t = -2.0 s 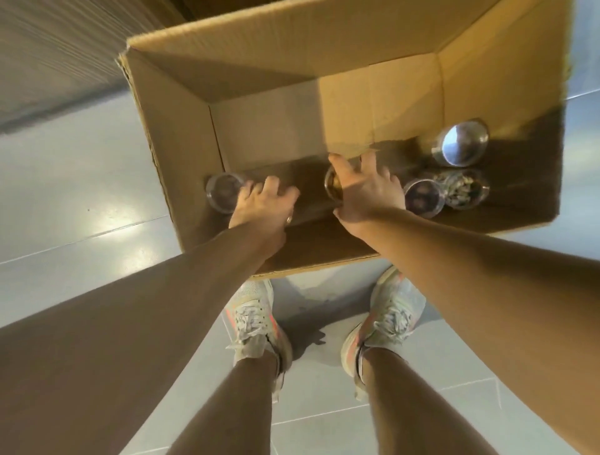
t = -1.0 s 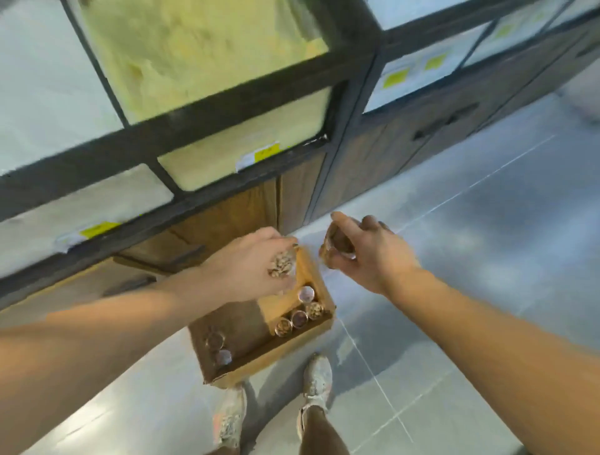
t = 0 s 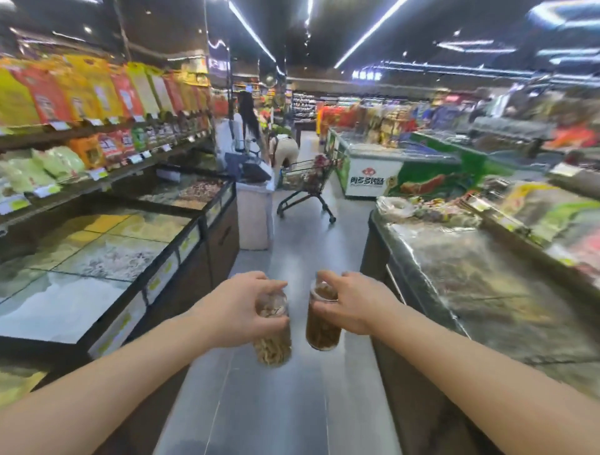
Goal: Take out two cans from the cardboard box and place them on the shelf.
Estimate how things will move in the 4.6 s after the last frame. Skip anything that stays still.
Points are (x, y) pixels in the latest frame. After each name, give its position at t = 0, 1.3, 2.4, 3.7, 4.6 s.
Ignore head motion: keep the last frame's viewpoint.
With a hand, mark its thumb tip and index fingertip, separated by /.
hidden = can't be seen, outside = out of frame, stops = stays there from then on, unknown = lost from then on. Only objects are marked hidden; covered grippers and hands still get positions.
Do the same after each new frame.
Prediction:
clear can of pale seeds: (272, 329) outside outside outside outside
clear can of brown nuts: (323, 317) outside outside outside outside
left hand: (293, 317)/(291, 277) outside outside outside outside
right hand: (310, 300)/(317, 277) outside outside outside outside

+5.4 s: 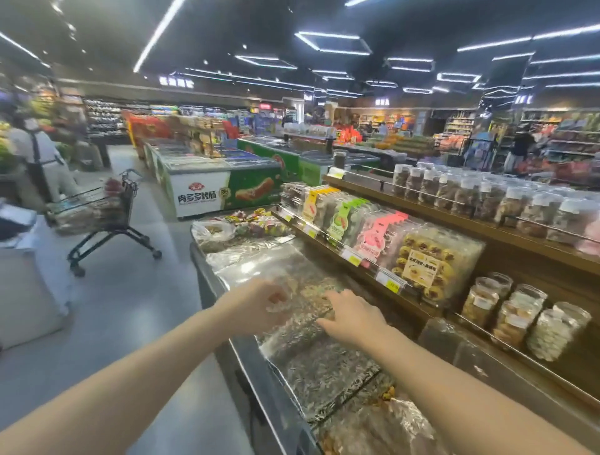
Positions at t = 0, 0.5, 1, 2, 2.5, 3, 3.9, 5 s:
left hand: (286, 315)/(283, 302) outside unknown
right hand: (315, 317)/(323, 294) outside/(20, 392) outside unknown

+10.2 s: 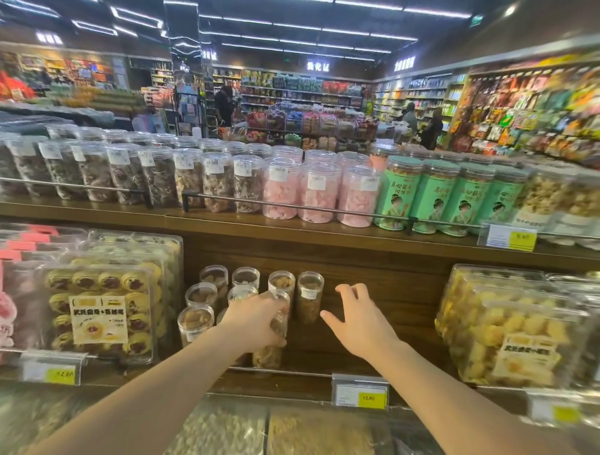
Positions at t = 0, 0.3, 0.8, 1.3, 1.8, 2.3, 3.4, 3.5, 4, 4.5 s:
left hand: (285, 339)/(288, 309) (283, 326)/(281, 305) (199, 403)/(194, 370) unknown
right hand: (323, 307)/(337, 280) (310, 322)/(325, 290) (252, 369)/(264, 320) outside unknown

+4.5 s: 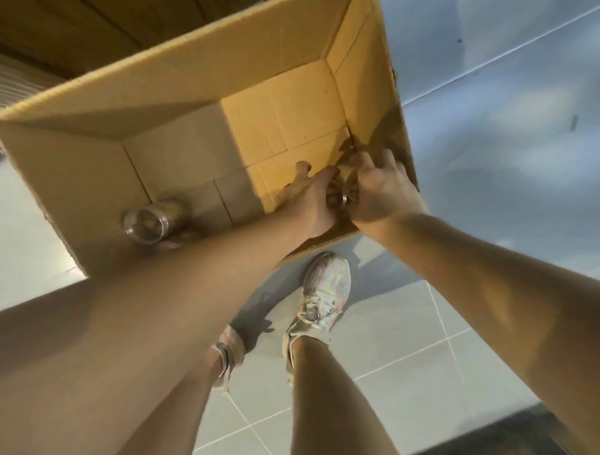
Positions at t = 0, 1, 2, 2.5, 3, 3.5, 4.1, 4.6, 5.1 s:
clear can of dark dried fruit: (334, 192) (253, 180) hidden hidden hidden hidden hidden hidden hidden
clear can of pale nuts: (354, 186) (326, 180) hidden hidden hidden hidden hidden hidden hidden
left hand: (338, 206)/(335, 171) (264, 195)/(262, 178) unknown
right hand: (357, 201)/(354, 155) (322, 206)/(330, 161) unknown

